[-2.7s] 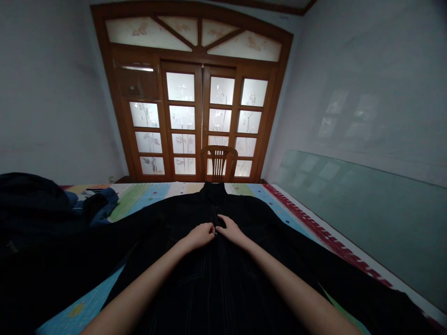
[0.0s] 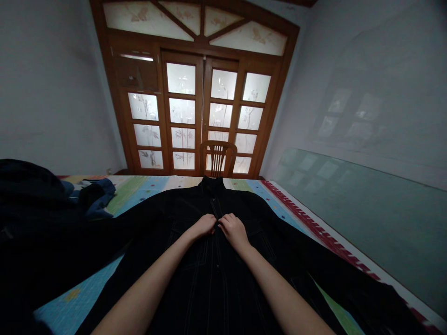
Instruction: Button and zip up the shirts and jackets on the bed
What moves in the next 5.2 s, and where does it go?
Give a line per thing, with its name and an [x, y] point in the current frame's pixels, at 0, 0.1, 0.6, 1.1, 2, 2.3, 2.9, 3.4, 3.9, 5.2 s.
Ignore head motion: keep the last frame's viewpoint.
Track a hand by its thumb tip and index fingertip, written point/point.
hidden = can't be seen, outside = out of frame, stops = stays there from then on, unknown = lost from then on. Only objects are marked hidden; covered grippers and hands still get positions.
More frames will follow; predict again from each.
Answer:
black denim jacket: [217, 251] [217, 252] [218, 252] [216, 252] [217, 252] [216, 253] [217, 253] [217, 255] [216, 255] [217, 268]
right hand: [220, 224]/[218, 224] [220, 224]/[218, 225] [221, 225]/[218, 225] [222, 227]/[217, 224] [223, 225]/[219, 223] [223, 225]/[220, 223] [223, 222]/[220, 224] [226, 228]/[218, 224] [227, 229]/[217, 226] [224, 274]/[217, 258]

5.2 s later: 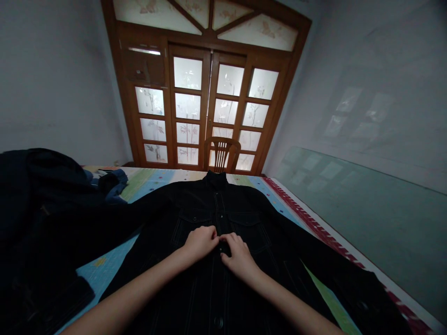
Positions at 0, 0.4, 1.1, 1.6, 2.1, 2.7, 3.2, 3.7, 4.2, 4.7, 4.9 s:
left hand: [217, 236]/[216, 241] [216, 257]/[219, 252] [221, 242]/[222, 246] [223, 241]/[220, 245] [221, 236]/[213, 240] [221, 242]/[219, 245] [220, 241]/[221, 245] [226, 245]/[223, 250] [225, 245]/[222, 248] [223, 245]/[222, 248] [223, 245]/[221, 251]
right hand: [225, 254]/[220, 242] [235, 256]/[236, 259] [231, 244]/[228, 245] [231, 249]/[223, 245] [230, 248]/[222, 242] [230, 245]/[227, 242] stops

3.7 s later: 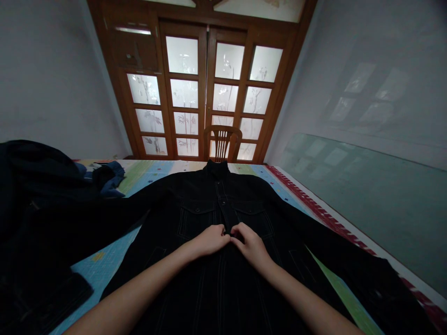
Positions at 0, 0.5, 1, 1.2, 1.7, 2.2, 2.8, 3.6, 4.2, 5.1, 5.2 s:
right hand: [233, 239]/[231, 237] [234, 239]/[231, 237] [234, 237]/[231, 236] [235, 238]/[230, 235] [229, 241]/[232, 239] [237, 239]/[240, 244] [232, 238]/[233, 247] [235, 239]/[229, 240] [234, 240]/[230, 236] stops

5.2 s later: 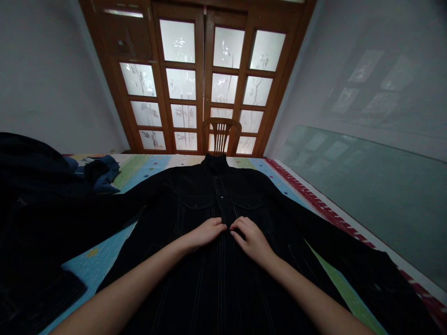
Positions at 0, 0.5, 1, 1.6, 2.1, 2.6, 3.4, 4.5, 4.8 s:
black denim jacket: [223, 235] [223, 235] [223, 235] [221, 241] [221, 251] [225, 250] [226, 243] stops
left hand: [227, 228]/[224, 232] [224, 230]/[220, 233] [220, 236]/[217, 236] [224, 227]/[218, 235] [212, 309]/[205, 316] [220, 315]/[226, 307] [222, 305]/[225, 310] [216, 302]/[221, 311] [224, 309]/[224, 308]
right hand: [233, 233]/[231, 233] [229, 239]/[227, 235] [229, 239]/[226, 233] [228, 260]/[224, 254] [232, 313]/[231, 304] [253, 308]/[249, 314] [245, 308]/[237, 315] [238, 302]/[233, 313] [238, 304]/[235, 318]

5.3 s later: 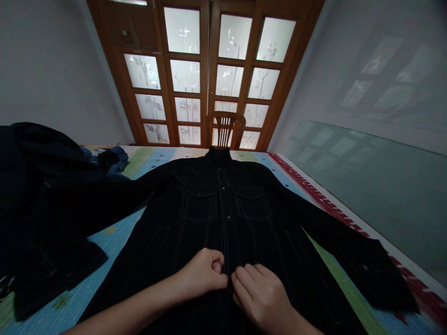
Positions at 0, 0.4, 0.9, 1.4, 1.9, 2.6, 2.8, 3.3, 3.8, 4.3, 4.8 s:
left hand: [223, 282]/[221, 277] [223, 279]/[217, 273] [225, 275]/[216, 271] [225, 275]/[216, 271] [229, 270]/[218, 272] [226, 265]/[212, 264] [225, 266]/[212, 265] [226, 268]/[214, 271] [220, 265]/[221, 275] [218, 262]/[217, 272] [223, 278]/[235, 245]
right hand: [237, 282]/[234, 290] [236, 280]/[233, 288] [234, 274]/[234, 270] [233, 274]/[234, 270] [233, 278]/[226, 274] [231, 277]/[224, 268] [229, 278]/[222, 271] [232, 281]/[223, 279] [231, 276]/[223, 272] [227, 287]/[229, 276] [229, 274]/[224, 270]

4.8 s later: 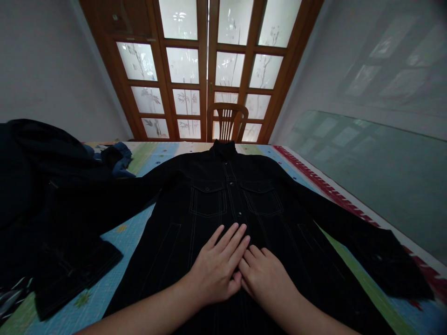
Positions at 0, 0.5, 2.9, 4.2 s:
black denim jacket: [236, 225] [236, 228] [244, 221] [244, 228]
left hand: [240, 272]/[250, 239] [245, 276]/[244, 239] outside [257, 269]/[243, 299]
right hand: [243, 267]/[238, 263] [250, 271]/[247, 273] [278, 202]/[273, 195] [276, 287]/[259, 272]

